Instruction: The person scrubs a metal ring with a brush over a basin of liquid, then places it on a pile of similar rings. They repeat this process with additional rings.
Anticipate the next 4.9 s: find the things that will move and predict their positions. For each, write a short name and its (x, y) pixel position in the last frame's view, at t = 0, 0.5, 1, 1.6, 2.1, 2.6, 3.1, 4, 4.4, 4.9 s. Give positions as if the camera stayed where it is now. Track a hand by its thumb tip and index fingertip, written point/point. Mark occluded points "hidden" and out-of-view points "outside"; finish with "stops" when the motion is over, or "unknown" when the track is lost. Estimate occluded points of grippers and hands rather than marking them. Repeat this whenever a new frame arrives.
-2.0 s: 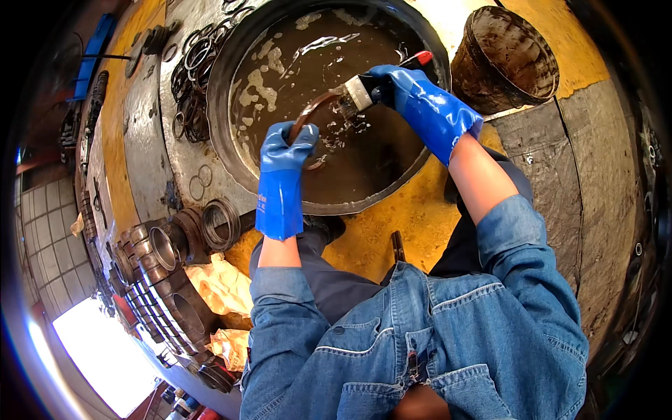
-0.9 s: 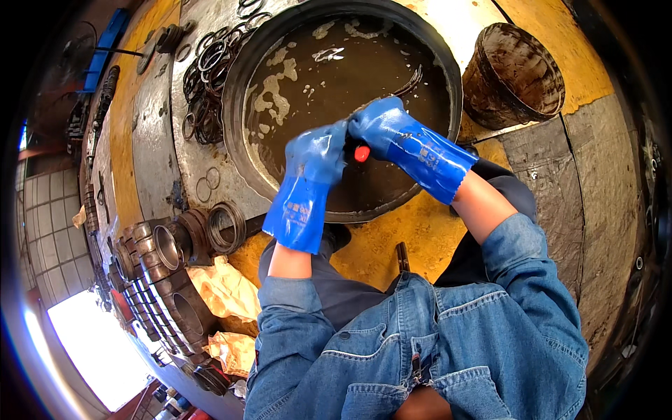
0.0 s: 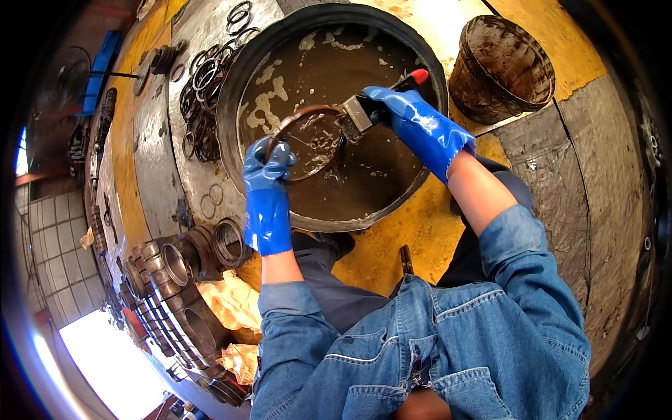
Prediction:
reddish-brown metal ring: (307, 142) (312, 142) (324, 138) (320, 137) (324, 142) (329, 138) (326, 140) (328, 130) (292, 125) (334, 143)
paintbrush with black, red-tipped handle: (380, 101) (364, 122) (363, 130) (357, 148) (351, 136) (349, 149) (346, 147) (355, 148) (373, 132) (370, 139)
left hand: (286, 140)/(287, 134) (285, 132)/(290, 127) (301, 132)/(304, 129) (300, 132)/(304, 127) (309, 134)/(311, 131) (309, 142)/(308, 132) (303, 137)/(309, 131) (301, 132)/(308, 124) (249, 147)/(257, 132) (324, 140)/(300, 114)
right hand: (369, 92)/(366, 94) (357, 127)/(361, 121) (350, 140)/(360, 143) (347, 153)/(355, 154) (350, 131)/(348, 120) (342, 153)/(339, 154) (349, 151)/(354, 146) (351, 152)/(342, 149) (349, 130)/(364, 137) (372, 143)/(372, 134)

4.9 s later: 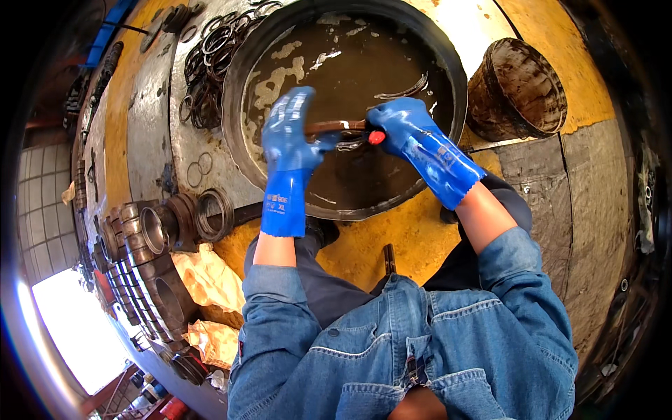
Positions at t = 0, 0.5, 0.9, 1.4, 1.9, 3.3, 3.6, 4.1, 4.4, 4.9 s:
reddish-brown metal ring: (338, 130) (314, 132) (322, 120) (330, 115) (313, 124) (351, 132) (325, 141) (318, 144) (329, 153) (333, 135)
paintbrush with black, red-tipped handle: (375, 132) (387, 108) (368, 113) (352, 140) (387, 114) (390, 100) (356, 135) (343, 143) (379, 113) (381, 98)
left hand: (328, 125)/(310, 94) (297, 114)/(303, 114) (302, 109)/(309, 109) (306, 112)/(313, 111) (296, 113)/(300, 112) (336, 124)/(342, 108) (296, 119)/(300, 117) (326, 148)/(316, 136) (317, 140)/(316, 131) (316, 130)/(312, 116)
right hand: (376, 137)/(377, 127) (367, 117)/(373, 116) (356, 117)/(362, 121) (342, 135)/(343, 143) (377, 113)/(380, 114) (377, 96)/(385, 115) (341, 141)/(344, 145) (339, 148)/(339, 141) (366, 113)/(372, 119) (362, 98)/(361, 104)

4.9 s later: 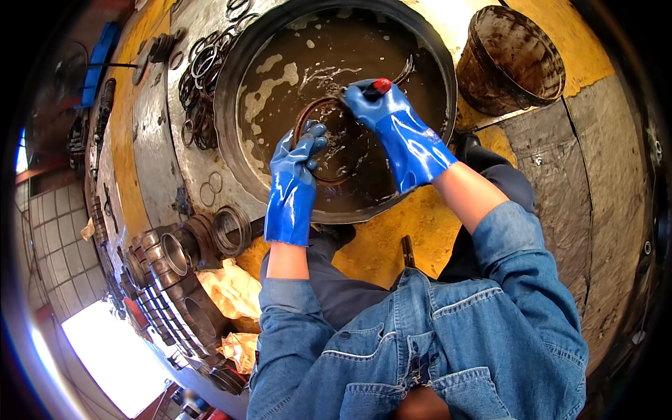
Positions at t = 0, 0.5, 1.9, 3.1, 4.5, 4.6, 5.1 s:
reddish-brown metal ring: (327, 140) (330, 140) (332, 146) (322, 142) (321, 134) (318, 132) (306, 131)
paintbrush with black, red-tipped handle: (366, 94) (356, 97) (357, 147) (352, 109) (344, 125) (352, 114) (360, 131)
left hand: (308, 139)/(302, 126) (309, 140)/(306, 128) (292, 132)/(314, 133) (280, 130)/(299, 130) (286, 128)/(307, 133) (287, 127)/(309, 133) (261, 130)/(286, 131)
right hand: (347, 99)/(348, 104) (336, 102)/(338, 106) (366, 156)/(374, 152) (340, 120)/(338, 107) (341, 120)/(332, 108) (348, 121)/(346, 115) (353, 140)/(357, 146)

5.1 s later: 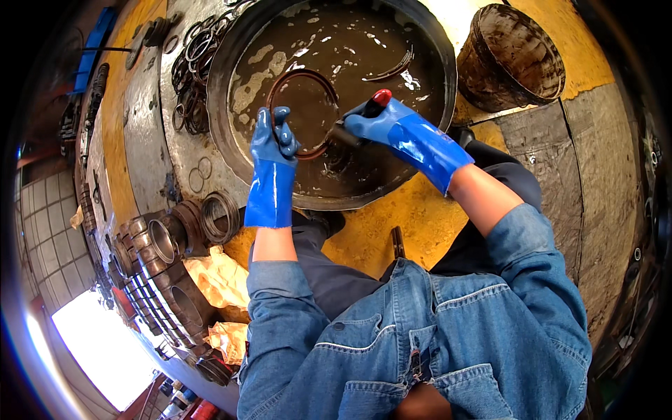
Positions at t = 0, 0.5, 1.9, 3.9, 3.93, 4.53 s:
reddish-brown metal ring: (303, 113) (316, 116) (327, 124) (308, 113) (306, 110) (316, 117)
paintbrush with black, red-tipped handle: (360, 115) (355, 75) (360, 110) (365, 81) (367, 84) (350, 101)
left hand: (258, 110)/(283, 112) (265, 110)/(291, 114) (320, 123)/(301, 97) (281, 109)/(286, 98) (280, 108)/(284, 97) (295, 109)/(297, 102)
right hand: (352, 124)/(355, 131) (337, 78)/(332, 70) (368, 113)/(364, 106) (351, 82)/(353, 87) (353, 87)/(357, 94) (339, 101)/(338, 96)

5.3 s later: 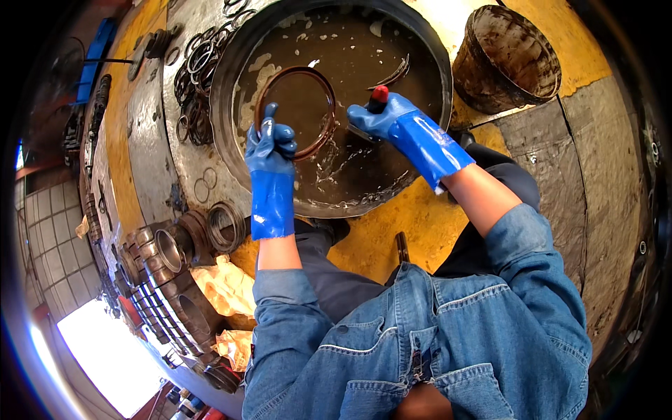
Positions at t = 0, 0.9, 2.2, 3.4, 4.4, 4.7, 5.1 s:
reddish-brown metal ring: (296, 113) (310, 139) (307, 133) (312, 125) (295, 129) (286, 127) (295, 123)
paintbrush with black, red-tipped handle: (371, 111) (369, 100) (358, 94) (345, 109) (343, 126) (337, 133) (344, 133)
left hand: (266, 118)/(271, 107) (287, 126)/(291, 120) (275, 127)/(282, 117) (294, 122)/(296, 114) (275, 122)/(276, 113) (262, 124)/(265, 114) (268, 121)/(276, 108)
right hand: (351, 116)/(366, 128) (360, 104)/(368, 106) (343, 97)/(343, 95) (331, 106)/(327, 100) (339, 123)/(344, 120) (335, 122)/(342, 134) (338, 134)/(339, 129)

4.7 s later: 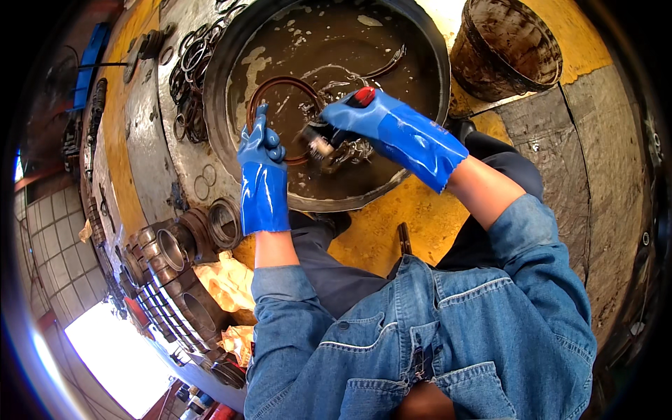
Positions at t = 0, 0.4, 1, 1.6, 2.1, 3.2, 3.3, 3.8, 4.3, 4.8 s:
reddish-brown metal ring: (285, 120) (293, 115) (303, 124) (295, 113) (296, 112) (295, 117) (296, 116) (303, 114) (311, 117) (303, 110)
paintbrush with black, red-tipped handle: (336, 124) (344, 124) (359, 83) (355, 121) (343, 128) (352, 130) (352, 130) (358, 105) (353, 79) (383, 61)
left hand: (260, 117)/(263, 107) (265, 114)/(273, 101) (269, 119)/(279, 108) (265, 119)/(274, 103) (270, 115)/(275, 102) (265, 117)/(277, 105) (272, 115)/(280, 105) (277, 115)/(287, 103) (296, 119)/(297, 108) (273, 126)/(277, 108)
right hand: (333, 114)/(341, 125) (338, 125)/(338, 120) (353, 78)/(359, 92) (354, 115)/(358, 123) (337, 126)/(340, 129) (347, 135)/(344, 133) (346, 133)/(342, 131) (353, 108)/(352, 104) (346, 63)/(338, 70) (380, 43)/(374, 44)

